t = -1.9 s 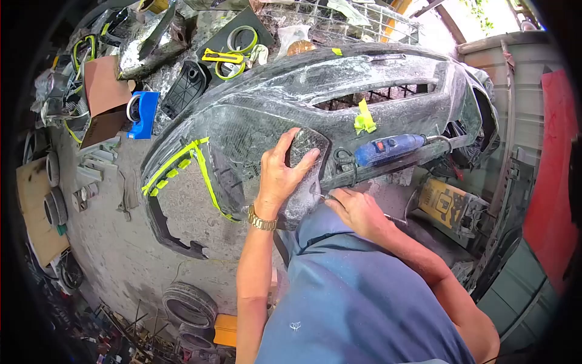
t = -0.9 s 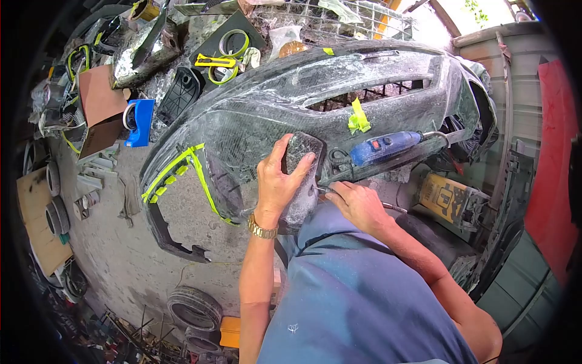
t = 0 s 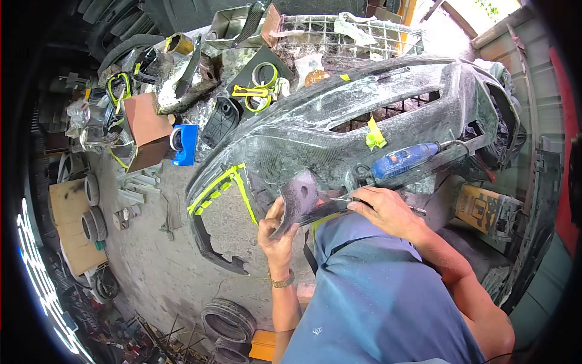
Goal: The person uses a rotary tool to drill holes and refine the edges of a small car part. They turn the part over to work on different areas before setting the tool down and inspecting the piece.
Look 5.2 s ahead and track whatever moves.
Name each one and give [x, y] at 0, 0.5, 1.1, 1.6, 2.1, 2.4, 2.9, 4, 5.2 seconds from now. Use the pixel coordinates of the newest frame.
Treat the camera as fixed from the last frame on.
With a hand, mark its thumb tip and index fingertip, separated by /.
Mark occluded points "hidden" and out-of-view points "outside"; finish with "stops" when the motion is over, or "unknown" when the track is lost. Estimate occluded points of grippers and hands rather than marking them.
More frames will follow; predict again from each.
dusty carbon-fiber car trim piece: [296, 202] [295, 210] [309, 217] [339, 214] [344, 224] [346, 227] stops
rotary tool flex-shaft handpiece: [371, 203] [361, 201] [412, 185] [403, 214] [397, 217] [395, 217] [392, 217] [391, 224] [389, 224]
left hand: [296, 223]/[278, 227] [298, 240]/[285, 223] [297, 262]/[281, 240] [334, 247]/[323, 228] [346, 262]/[334, 249] [348, 262]/[336, 252] [343, 259]/[333, 251] [343, 263]/[330, 252] [344, 260]/[336, 254]
right hand: [352, 207]/[356, 201] [337, 206]/[340, 196] [394, 183]/[395, 176] [383, 218]/[390, 210] [379, 224]/[382, 211] [377, 225]/[380, 212] [373, 226]/[376, 214] [373, 230]/[374, 217] [373, 230]/[374, 218]

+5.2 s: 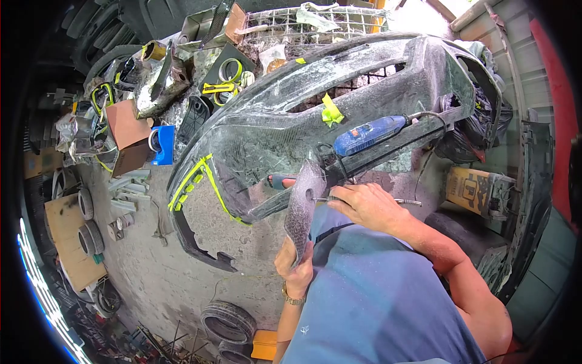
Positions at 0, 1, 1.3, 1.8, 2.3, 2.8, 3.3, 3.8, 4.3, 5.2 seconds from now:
dusty carbon-fiber car trim piece: [302, 207] [303, 207] [302, 208] [303, 208] [303, 208] [302, 208] [302, 207] [302, 208] [302, 207] [272, 200]
rotary tool flex-shaft handpiece: [353, 199] [353, 200] [352, 201] [352, 202] [351, 204] [351, 198] [351, 199] [349, 200] [352, 203] [340, 142]
left hand: [307, 241]/[297, 234] [307, 241]/[297, 233] [309, 245]/[295, 233] [310, 245]/[294, 235] [307, 241]/[296, 235] [307, 240]/[295, 232] [306, 240]/[294, 232] [309, 245]/[293, 233] [307, 240]/[297, 234] [255, 245]/[241, 221]
right hand: [335, 207]/[336, 195] [335, 206]/[337, 194] [335, 207]/[336, 195] [335, 209]/[336, 196] [334, 210]/[335, 199] [333, 205]/[335, 194] [333, 205]/[335, 195] [333, 206]/[333, 195] [335, 208]/[336, 198] [317, 152]/[314, 147]

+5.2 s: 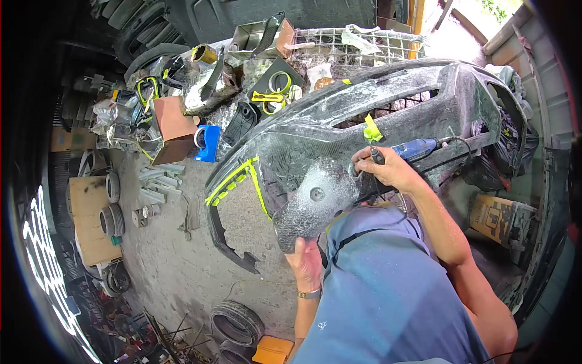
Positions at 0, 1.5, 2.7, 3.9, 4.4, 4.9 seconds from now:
dusty carbon-fiber car trim piece: [315, 202] [326, 183] [327, 187] [324, 185] [324, 186] [328, 184]
rotary tool flex-shaft handpiece: [378, 157] [382, 200] [371, 190] [366, 185] [366, 189] [368, 194]
left hand: [294, 240]/[282, 219] [342, 211]/[326, 201] [340, 219]/[322, 203] [336, 218]/[320, 206] [337, 220]/[323, 209] [340, 215]/[328, 209]
right hand: [359, 164]/[356, 160] [366, 205]/[372, 194] [354, 197]/[358, 189] [349, 195]/[351, 185] [349, 197]/[352, 189] [350, 199]/[357, 194]

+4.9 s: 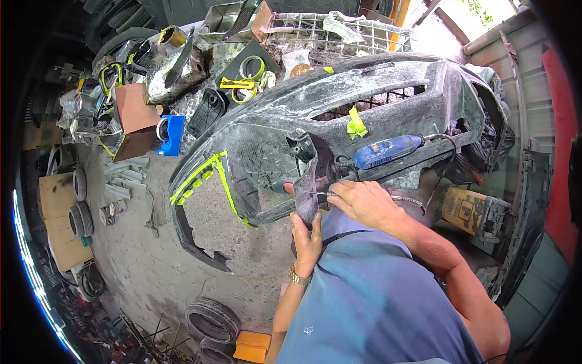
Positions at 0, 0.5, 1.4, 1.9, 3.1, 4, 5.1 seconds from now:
dusty carbon-fiber car trim piece: [306, 182] [307, 181] [308, 179] [308, 180] [303, 186] [298, 196] [301, 198]
rotary tool flex-shaft handpiece: [353, 196] [350, 199] [349, 206] [349, 202] [351, 164] [365, 215] [361, 213]
left hand: [319, 216]/[305, 210] [321, 213]/[306, 206] [321, 211]/[308, 210] [322, 213]/[306, 203] [245, 202]/[256, 177] [302, 216]/[300, 207] [307, 218]/[307, 208]
right hand: [333, 201]/[340, 195] [331, 203]/[335, 195] [330, 206]/[336, 200] [330, 203]/[336, 198] [334, 184]/[325, 173] [345, 221]/[350, 208] [341, 216]/[348, 211]

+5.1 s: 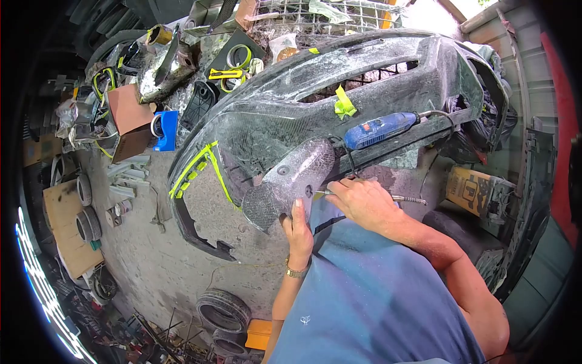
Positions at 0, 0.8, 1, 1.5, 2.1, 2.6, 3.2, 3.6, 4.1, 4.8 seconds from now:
left hand: [297, 202]/[298, 192] [295, 205]/[302, 197] [294, 206]/[299, 197] [295, 205]/[300, 195] [304, 207]/[298, 198] [303, 205]/[302, 196] [303, 203]/[305, 194] stops

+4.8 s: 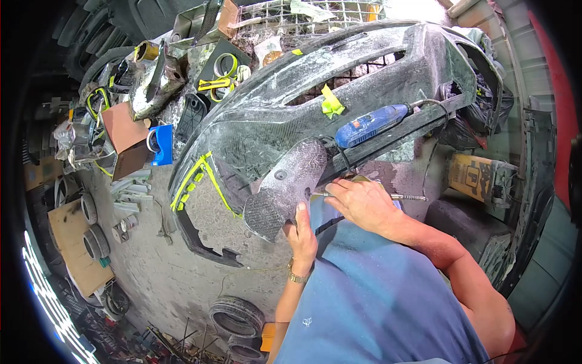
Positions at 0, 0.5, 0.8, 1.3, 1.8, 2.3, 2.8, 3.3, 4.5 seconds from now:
dusty carbon-fiber car trim piece: [287, 187] [288, 188] [286, 188] [296, 189] [289, 198] [298, 198] [291, 218] [306, 222] [287, 179]
rotary tool flex-shaft handpiece: [349, 196] [350, 196] [347, 201] [373, 147] [373, 195] [346, 221] [330, 211] [370, 153] [356, 136]
left hand: [300, 206]/[302, 200] [301, 207]/[305, 203] [301, 209]/[305, 205] [254, 207]/[267, 186] [253, 223]/[266, 196] [261, 229]/[277, 202] [271, 239]/[279, 216] [267, 238]/[279, 217] [300, 208]/[286, 189]
right hand: [331, 203]/[333, 191] [331, 202]/[332, 192] [330, 207]/[329, 197] [367, 151]/[361, 140] [351, 203]/[335, 181] [336, 231]/[305, 216] [315, 222]/[319, 205] [343, 154]/[349, 161] [334, 148]/[344, 146]

